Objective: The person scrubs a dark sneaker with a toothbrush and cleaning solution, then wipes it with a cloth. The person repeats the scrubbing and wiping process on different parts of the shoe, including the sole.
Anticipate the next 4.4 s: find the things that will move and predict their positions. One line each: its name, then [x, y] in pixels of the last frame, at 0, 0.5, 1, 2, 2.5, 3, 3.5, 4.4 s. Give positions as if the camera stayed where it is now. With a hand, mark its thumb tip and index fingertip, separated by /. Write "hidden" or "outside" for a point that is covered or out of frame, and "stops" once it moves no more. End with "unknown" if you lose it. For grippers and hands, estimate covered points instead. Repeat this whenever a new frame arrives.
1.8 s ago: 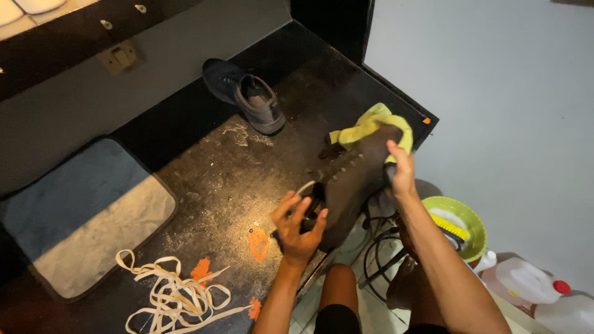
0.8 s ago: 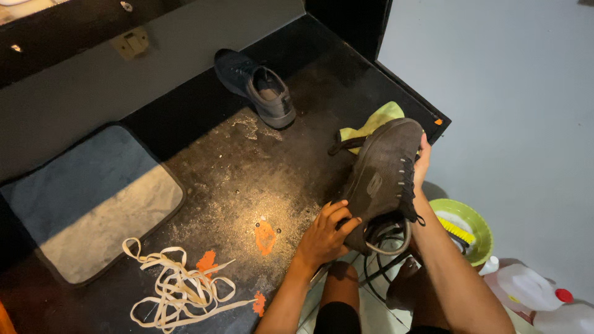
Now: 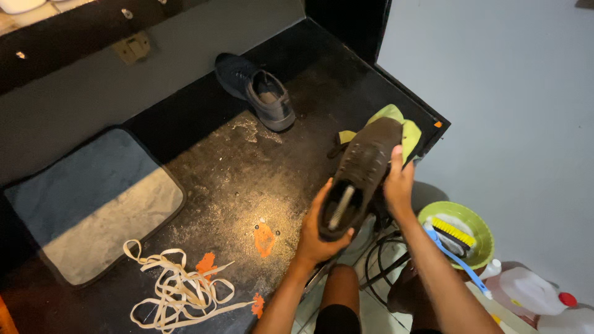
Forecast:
dark sneaker with a pale shoe-tree loop: [360, 176] [323, 163] [330, 177] [331, 169] [335, 173] [346, 179] [345, 178] [339, 180]
yellow and gray microfiber cloth: [403, 135] [354, 212] [401, 131] [362, 190] [399, 149] [413, 138] [416, 140] [396, 149]
left hand: [353, 236]/[330, 188] [308, 214]/[305, 199] [319, 211]/[309, 193] [324, 202]/[313, 187] [311, 214]/[308, 197] [312, 222]/[310, 196] [311, 217]/[309, 195] [313, 207]/[304, 190]
right hand: [398, 152]/[395, 145] [328, 246]/[320, 229] [368, 144]/[372, 130] [345, 205]/[348, 195] [408, 127]/[404, 139] [416, 136]/[406, 125] [397, 150]/[402, 134] [386, 171]/[386, 159]

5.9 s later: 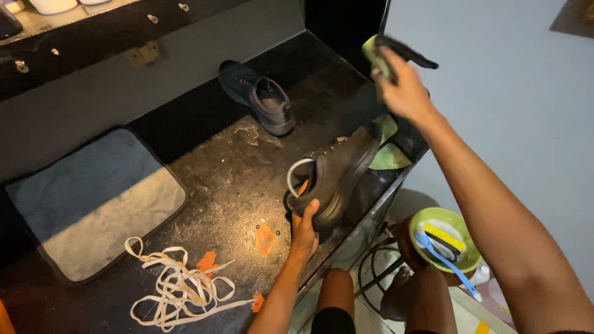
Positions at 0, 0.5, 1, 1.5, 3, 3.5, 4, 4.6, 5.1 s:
dark sneaker with a pale shoe-tree loop: [334, 174] [329, 170] [353, 168] [345, 189] [356, 198] [361, 201] stops
yellow and gray microfiber cloth: [390, 58] [368, 124] stops
light blue long-handled toothbrush: [447, 263] [447, 263] [447, 263] [447, 263] [447, 263] [440, 246] [453, 257] [461, 265] [476, 255]
left hand: [317, 202]/[310, 190] [299, 199]/[313, 184] [332, 211]/[314, 182] [338, 242]/[330, 194] [338, 249]/[344, 213] [332, 253]/[346, 220] [338, 248]/[346, 220] [342, 251]/[348, 216] [347, 244]/[343, 210]
right hand: [374, 76]/[380, 54] [329, 237]/[328, 191] [376, 152]/[380, 132] [382, 166]/[375, 180] [378, 202]/[375, 194] [439, 256]/[443, 251] [443, 259]/[436, 249] [442, 262]/[442, 265] [442, 242]/[453, 249]

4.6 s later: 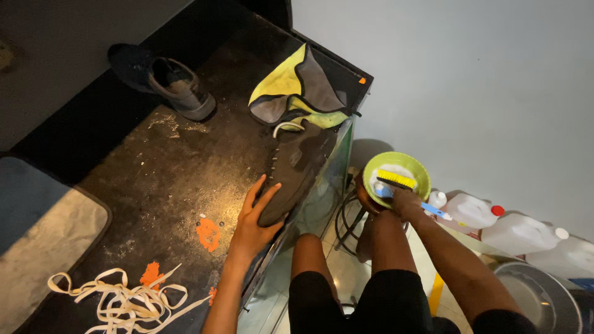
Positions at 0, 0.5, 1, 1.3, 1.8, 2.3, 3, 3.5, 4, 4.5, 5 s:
light blue long-handled toothbrush: [410, 202] [420, 191] [403, 155] [341, 156] [362, 127] [357, 126] [359, 118] [350, 145] [343, 162] [327, 184] [344, 172]
right hand: [394, 204]/[396, 206] [390, 186]/[402, 190] [375, 157]/[385, 162] [319, 178]/[328, 172] [336, 146]/[346, 142] [334, 145]/[346, 144] [335, 138]/[345, 136] [324, 166]/[339, 162] [313, 188]/[325, 179] [289, 216]/[307, 199] [303, 197]/[320, 185]

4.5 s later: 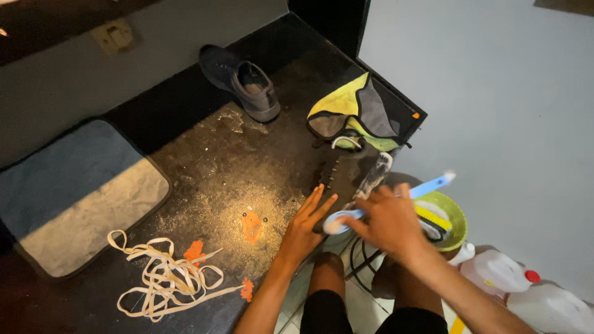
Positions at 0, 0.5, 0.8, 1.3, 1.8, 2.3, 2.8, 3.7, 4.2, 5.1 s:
light blue long-handled toothbrush: [390, 201] [411, 194] [399, 200] [392, 206] [402, 194] [421, 167] [422, 155] [404, 174] [380, 207] [384, 201]
left hand: [331, 232]/[339, 203] [333, 232]/[338, 200] [331, 233]/[325, 194] [330, 229]/[322, 193] [335, 230]/[325, 196] [333, 233]/[328, 196] [334, 233]/[325, 195] [330, 237]/[323, 195] stops
right hand: [342, 225]/[359, 214] [359, 210]/[376, 203] [347, 218]/[366, 211] [339, 227]/[357, 218] [354, 209]/[369, 203] [387, 173]/[400, 179] [391, 172]/[396, 168] [367, 195]/[376, 192] [328, 233]/[348, 221] [327, 219]/[348, 212]

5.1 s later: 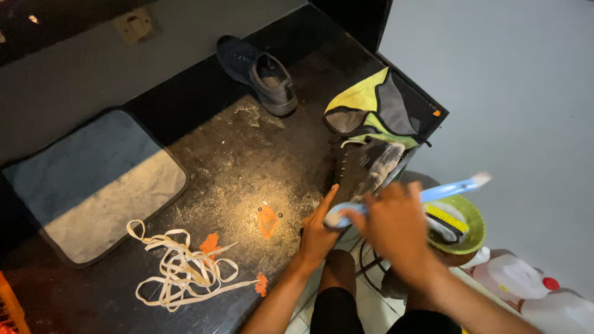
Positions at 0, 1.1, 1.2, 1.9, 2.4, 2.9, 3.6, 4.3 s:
light blue long-handled toothbrush: [407, 199] [432, 184] [421, 191] [404, 198] [430, 187] [438, 172] [422, 172] [428, 160]
left hand: [347, 224]/[338, 191] [348, 226]/[336, 187] [347, 225]/[337, 188] [346, 227]/[337, 188] [348, 224]/[340, 191] [351, 223]/[350, 197] [351, 225]/[354, 200] [357, 217]/[349, 190]
right hand: [346, 217]/[368, 210] [366, 207]/[393, 208] [362, 212]/[390, 212] [346, 218]/[372, 209] [375, 203]/[394, 198] [391, 187]/[406, 190] [383, 189]/[396, 192] [392, 173]/[405, 177]

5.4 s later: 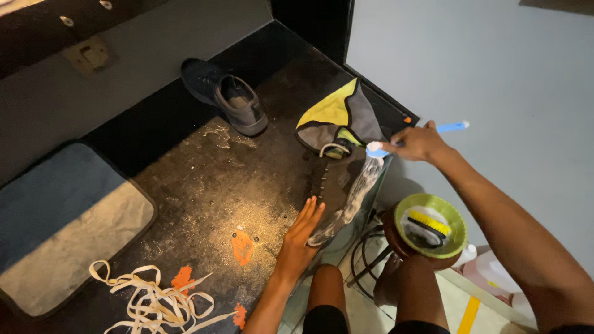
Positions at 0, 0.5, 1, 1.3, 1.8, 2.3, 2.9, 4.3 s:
light blue long-handled toothbrush: [417, 137] [391, 168] [391, 170] [395, 186] [374, 203] [369, 215] [392, 195] [385, 164]
left hand: [322, 243]/[324, 210] [329, 242]/[322, 209] [330, 240]/[329, 211] [327, 237]/[321, 206] [325, 240]/[293, 203] [325, 243]/[296, 201] [327, 237]/[311, 204] [329, 238]/[315, 207]
right hand: [379, 150]/[391, 152] [357, 197]/[368, 194] [350, 208]/[369, 200] [344, 216]/[364, 204] [321, 231]/[342, 219] [316, 242]/[336, 229] [346, 215]/[363, 208] [357, 189]/[367, 189]

